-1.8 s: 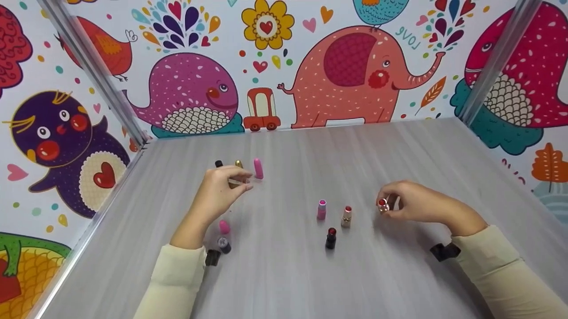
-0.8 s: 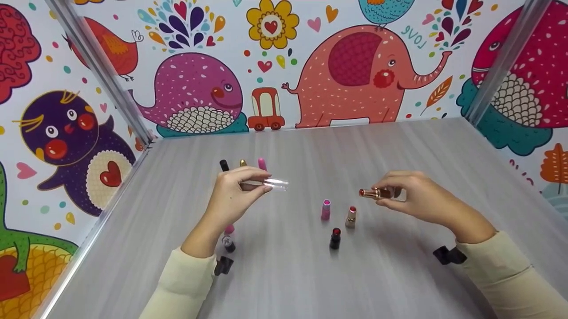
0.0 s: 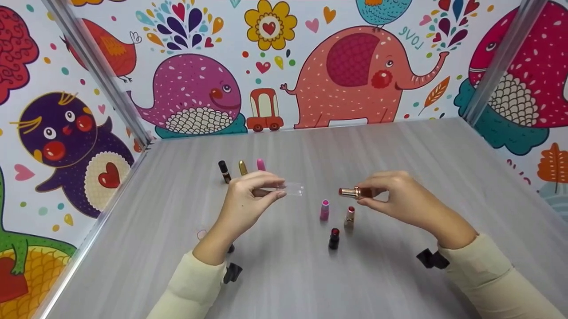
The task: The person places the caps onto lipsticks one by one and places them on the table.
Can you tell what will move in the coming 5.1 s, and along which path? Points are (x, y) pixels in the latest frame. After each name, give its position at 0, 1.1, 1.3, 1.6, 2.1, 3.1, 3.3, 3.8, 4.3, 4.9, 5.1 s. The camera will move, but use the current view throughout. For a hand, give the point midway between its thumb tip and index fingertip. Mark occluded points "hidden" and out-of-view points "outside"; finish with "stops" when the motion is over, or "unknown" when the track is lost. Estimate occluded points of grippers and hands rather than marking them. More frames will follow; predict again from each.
rose-gold lipstick: (356, 192) (329, 195) (327, 197) (326, 198) (321, 198) stops
clear lipstick cap: (291, 189) (301, 194) (303, 196) (304, 196) (304, 197) (304, 197) (305, 198) stops
left hand: (286, 192) (296, 200) (297, 201) (299, 201) (300, 201) (301, 203) (303, 203) (305, 206) stops
right hand: (356, 205) (331, 206) (330, 206) (328, 208) (324, 208) stops

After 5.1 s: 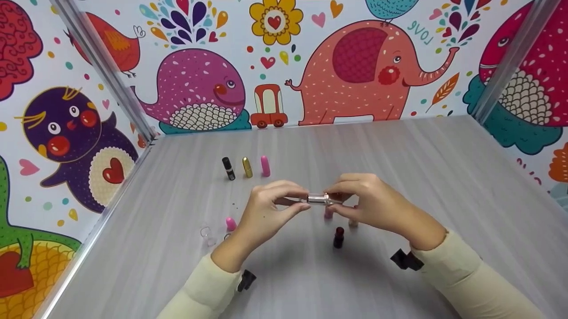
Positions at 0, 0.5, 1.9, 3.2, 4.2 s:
rose-gold lipstick: (325, 198) (320, 191) (290, 164) (291, 163) (285, 168)
clear lipstick cap: (313, 198) (305, 191) (275, 162) (287, 155) hidden
left hand: (311, 205) (301, 196) (274, 165) (292, 160) (287, 168)
right hand: (326, 209) (333, 200) (343, 196) (351, 228) (351, 229)

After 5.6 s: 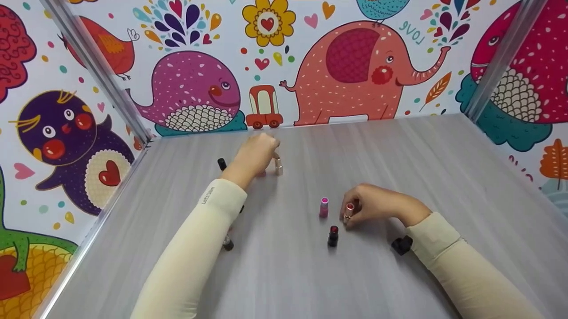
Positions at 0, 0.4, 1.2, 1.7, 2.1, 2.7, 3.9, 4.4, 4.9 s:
clear lipstick cap: hidden hidden (204, 236) (204, 236) (204, 235) (204, 234) (199, 218) (214, 195) (223, 186)
left hand: (275, 160) (269, 155) (216, 222) (207, 239) (207, 238) (206, 239) (200, 221) (213, 200) (223, 191)

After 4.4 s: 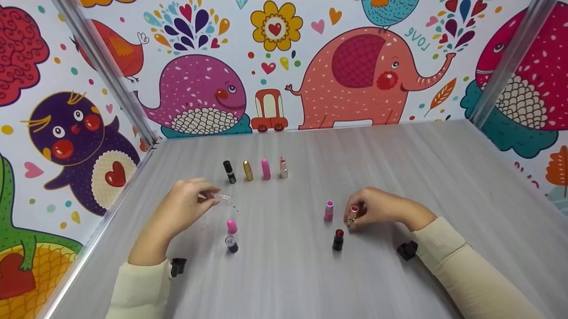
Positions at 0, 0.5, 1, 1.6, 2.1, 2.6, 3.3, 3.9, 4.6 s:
rose-gold lipstick: (352, 216) (352, 216) (356, 213) (359, 203) (357, 194) (352, 191) (339, 203) (331, 214) (328, 218)
clear lipstick cap: (220, 197) (230, 187) (245, 187) (259, 191) (267, 194) (277, 197) (290, 206) (303, 212) (307, 216)
left hand: (219, 202) (229, 193) (241, 192) (254, 196) (263, 200) (273, 202) (286, 210) (297, 218) (301, 221)
right hand: (349, 230) (350, 230) (354, 226) (360, 215) (356, 204) (349, 202) (338, 212) (331, 223) (329, 226)

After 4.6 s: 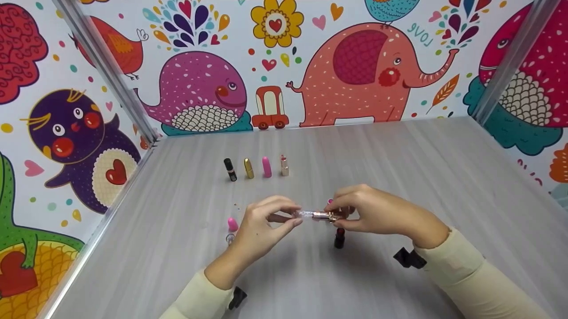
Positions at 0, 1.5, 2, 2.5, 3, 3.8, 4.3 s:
rose-gold lipstick: (329, 216) (323, 213) (323, 214) (323, 214) (321, 210) (306, 197) (290, 185)
clear lipstick cap: (308, 214) (308, 213) (308, 214) (308, 214) (305, 211) (290, 198) (275, 187)
left hand: (302, 220) (303, 221) (304, 221) (303, 221) (300, 218) (285, 205) (270, 194)
right hand: (330, 224) (323, 220) (322, 222) (322, 221) (323, 218) (336, 205) (345, 234)

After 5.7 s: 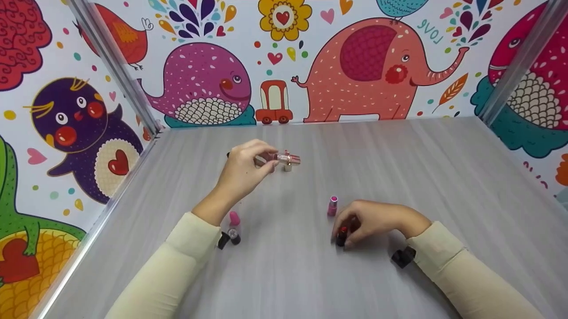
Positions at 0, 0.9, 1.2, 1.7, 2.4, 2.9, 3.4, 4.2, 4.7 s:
rose-gold lipstick: (291, 159) (308, 155) (311, 156) (308, 165) stops
clear lipstick cap: (280, 157) (302, 148) (308, 147) hidden hidden hidden (305, 154) stops
left hand: (279, 161) (307, 151) (311, 151) (310, 159) (309, 162) (307, 161) (303, 156) (285, 177) (248, 215)

